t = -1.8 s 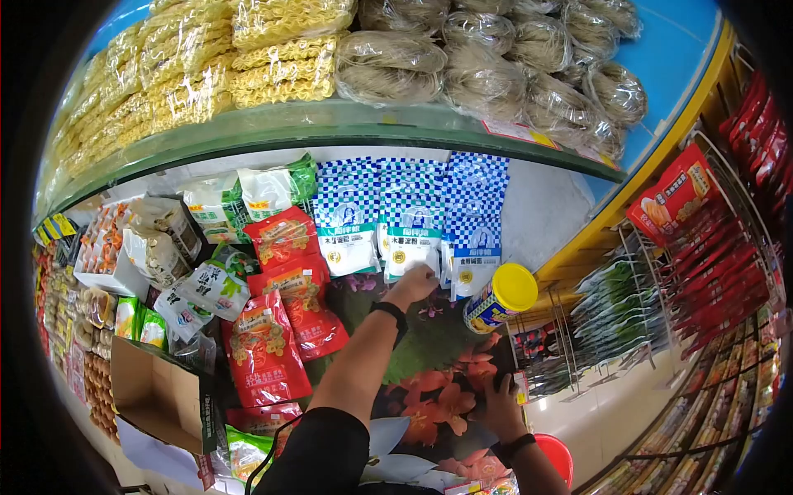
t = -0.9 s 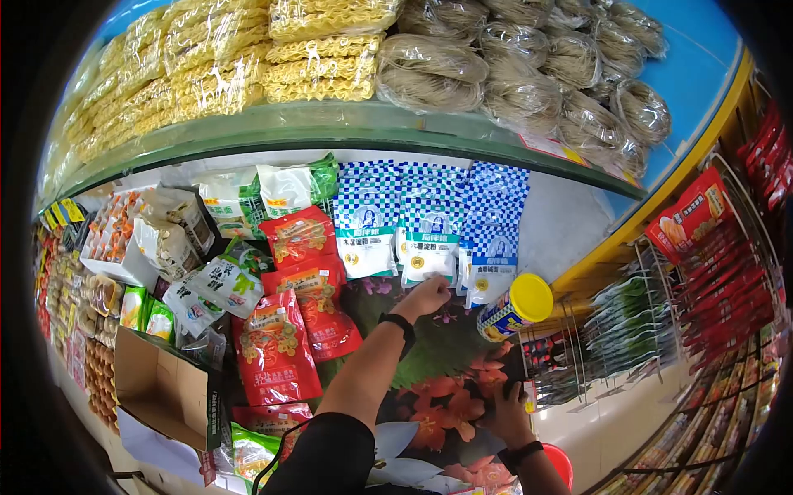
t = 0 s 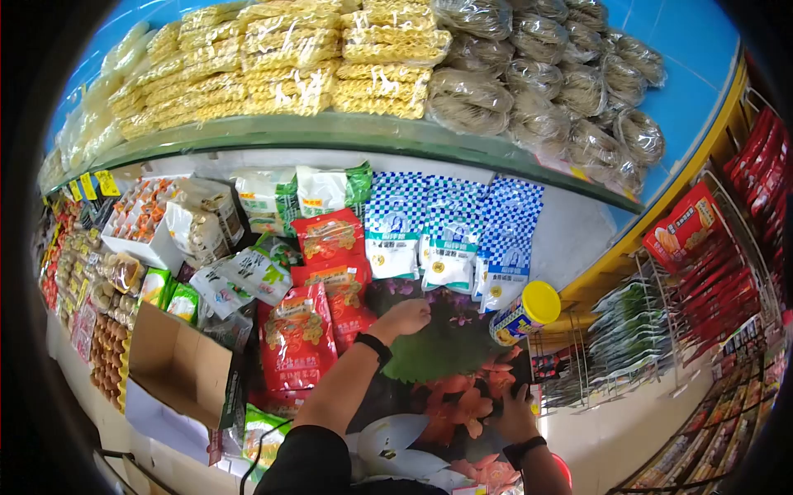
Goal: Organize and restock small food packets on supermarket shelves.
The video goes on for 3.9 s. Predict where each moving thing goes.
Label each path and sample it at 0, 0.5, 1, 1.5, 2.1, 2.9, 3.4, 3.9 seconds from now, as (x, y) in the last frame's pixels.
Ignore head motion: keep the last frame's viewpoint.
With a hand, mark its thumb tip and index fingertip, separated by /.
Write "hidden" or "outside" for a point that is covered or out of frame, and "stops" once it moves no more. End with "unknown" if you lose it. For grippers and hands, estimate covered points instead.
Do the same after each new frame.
small green and yellow starch packet: (264, 437) (264, 437) (264, 437) (264, 437) (280, 455) (263, 453) stops
left hand: (428, 316)/(425, 312) (389, 337)/(393, 335) (298, 341)/(290, 325) (296, 362)/(267, 336) (284, 408)/(272, 393) (272, 466)/(239, 443) (271, 458)/(257, 449) (271, 456)/(259, 439)
right hand: (486, 424)/(511, 383) (486, 425)/(509, 383) (487, 425)/(510, 380) (489, 424)/(510, 382) (488, 421)/(509, 382) (489, 421)/(508, 388) (489, 421)/(507, 388) (481, 418)/(492, 387)

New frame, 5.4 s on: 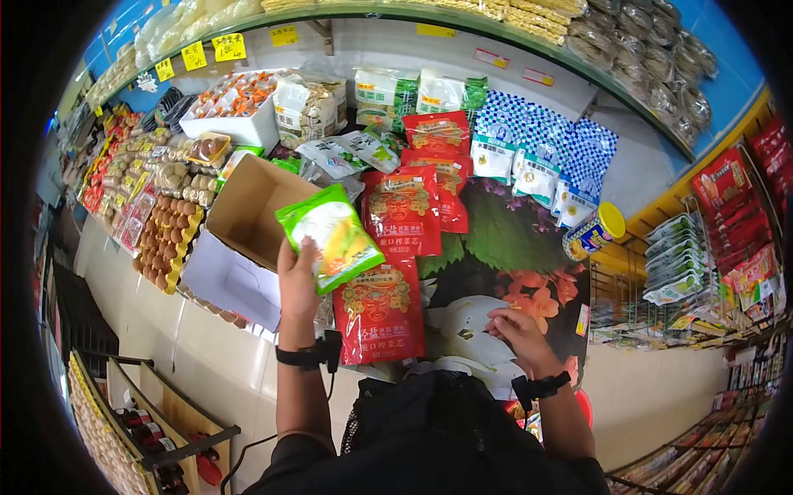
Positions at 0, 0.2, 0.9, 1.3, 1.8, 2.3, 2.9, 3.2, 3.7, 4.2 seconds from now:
small green and yellow starch packet: (330, 239) (349, 251) (373, 284) stops
left hand: (307, 238)/(309, 226) (334, 248)/(336, 240) (368, 282)/(367, 254) (424, 310)/(430, 298) (434, 322)/(440, 312) (439, 322)/(443, 312) (427, 365)/(431, 353) (450, 392)/(454, 380) (471, 407)/(476, 390) (465, 406)/(468, 383)
right hand: (497, 320)/(489, 318) (501, 326)/(493, 324) (522, 341)/(524, 333) (475, 353)/(472, 328) (488, 319)/(496, 291) (566, 344)/(585, 330) (565, 352)/(585, 340) (564, 364)/(587, 350) (541, 441)/(554, 436) (527, 445)/(532, 443)

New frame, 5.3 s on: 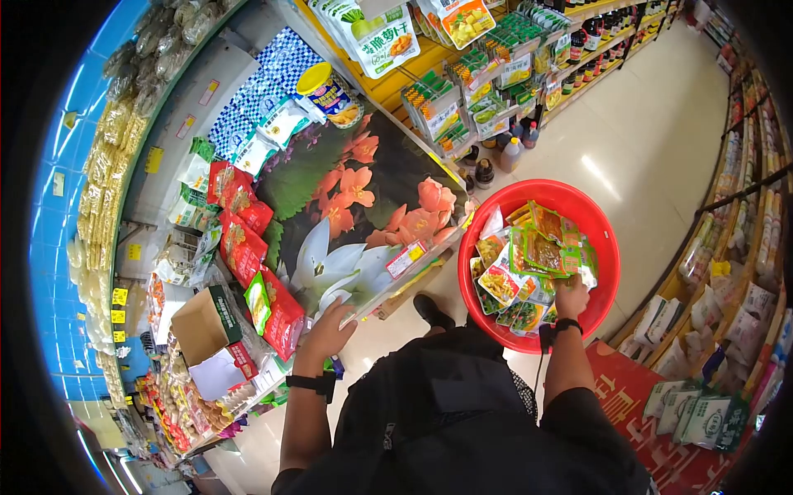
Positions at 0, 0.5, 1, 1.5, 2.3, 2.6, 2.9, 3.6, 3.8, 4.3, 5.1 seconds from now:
green packet of brown pickles: (540, 252) (531, 246) (543, 250) (561, 261) (336, 279) (284, 308) (266, 311) (252, 310) (237, 307) (177, 306) (129, 312)
green packet of brown pickles: (554, 225) (554, 225) (554, 225) (554, 225) (554, 225) (547, 229) (536, 229) (559, 243) (560, 247) (293, 235) (245, 285)
left hand: (353, 325)/(351, 308) (335, 345)/(330, 329) (342, 338)/(335, 319) (351, 329)/(347, 312) (335, 295)/(331, 274) (292, 322)/(284, 307) (279, 326)/(272, 312) (283, 317)/(279, 304) (285, 305)/(283, 293) (254, 278)/(268, 263) (232, 282)/(231, 263)
right hand: (563, 284)/(579, 274) (543, 260)/(546, 254) (552, 259)/(554, 251) (570, 265)/(564, 266) (533, 224)/(529, 215) (548, 233)/(553, 229) (543, 231)/(543, 230) (589, 238)/(588, 237) (593, 223)/(595, 220) (333, 237)/(337, 233) (244, 245)/(248, 232)

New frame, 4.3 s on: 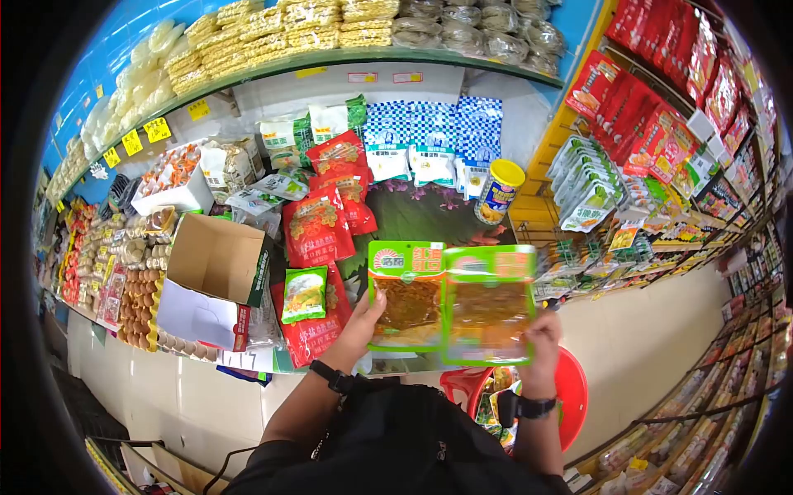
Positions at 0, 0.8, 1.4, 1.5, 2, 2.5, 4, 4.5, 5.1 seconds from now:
green packet of brown pickles: (406, 297) (361, 245) (383, 260) (385, 252) (403, 269) (400, 268) (440, 164) (440, 171) (441, 172)
green packet of brown pickles: (488, 304) (382, 298) (391, 270) (391, 276) (404, 275) (402, 271) (440, 168) (441, 176) (442, 178)
left hand: (382, 293)/(382, 283) (361, 280)/(362, 257) (381, 279)/(382, 255) (379, 275)/(379, 255) (397, 286)/(399, 263) (397, 284)/(396, 260) (437, 170)/(434, 160) (434, 180)/(422, 170) (438, 179)/(419, 178)
right hand: (527, 332)/(534, 332) (415, 266)/(422, 257) (414, 234)/(429, 222) (413, 242)/(431, 222) (431, 250)/(429, 252) (426, 247)/(426, 246) (468, 282)/(477, 264) stops

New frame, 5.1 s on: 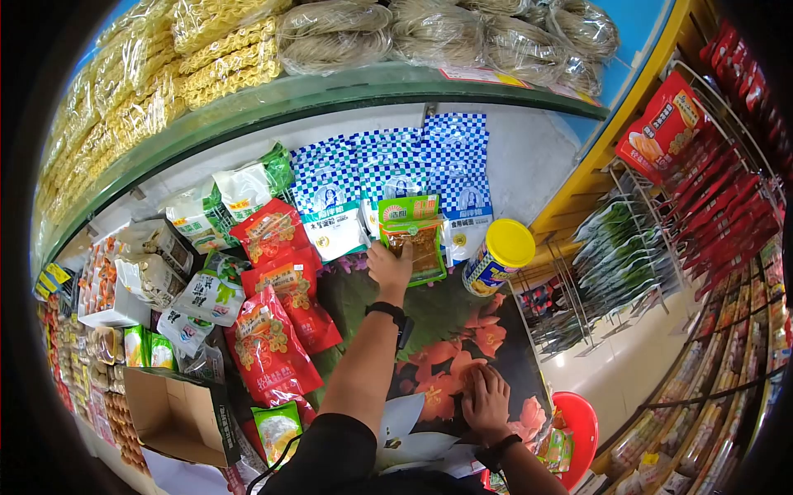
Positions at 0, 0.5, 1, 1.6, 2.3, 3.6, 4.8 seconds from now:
green packet of brown pickles: (411, 236) (411, 236) (410, 235) (410, 236) (410, 236) (411, 241) (421, 357)
green packet of brown pickles: (414, 244) (415, 247) (415, 252) (418, 263) (421, 277) (415, 259) (420, 377)
left hand: (409, 245)/(382, 246) (409, 248)/(385, 252) (409, 249)/(386, 252) (403, 256)/(377, 253) (402, 303)/(389, 300) (402, 267)/(382, 262) (400, 372)/(398, 358)
right hand: (469, 394)/(477, 369) (468, 394)/(477, 369) (468, 393)/(477, 370) (469, 395)/(477, 370) (456, 410)/(469, 373) (456, 409)/(469, 372) (466, 399)/(470, 366)

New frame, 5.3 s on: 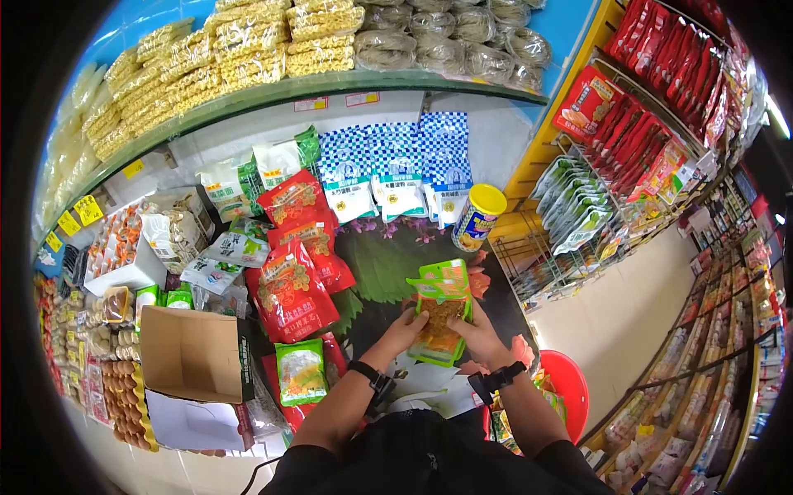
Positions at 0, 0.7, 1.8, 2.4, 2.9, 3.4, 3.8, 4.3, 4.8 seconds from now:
green packet of brown pickles: (445, 304) (416, 330) (423, 302) (418, 274) (409, 226) stops
green packet of brown pickles: (440, 323) (418, 334) (432, 307) (421, 283) (413, 233) stops
left hand: (427, 318)/(427, 313) (382, 304)/(392, 306) (427, 317)/(418, 298) (405, 261)/(406, 253) (396, 214)/(395, 207) (394, 224)/(384, 221) (391, 222)/(384, 215) (391, 223)/(388, 217) (405, 227)/(396, 215)
right hand: (449, 321)/(451, 296) (425, 354)/(425, 323) (414, 334)/(421, 296) (425, 310)/(439, 269) (419, 261)/(420, 231) (419, 260)/(422, 231) (414, 260)/(423, 225) stops

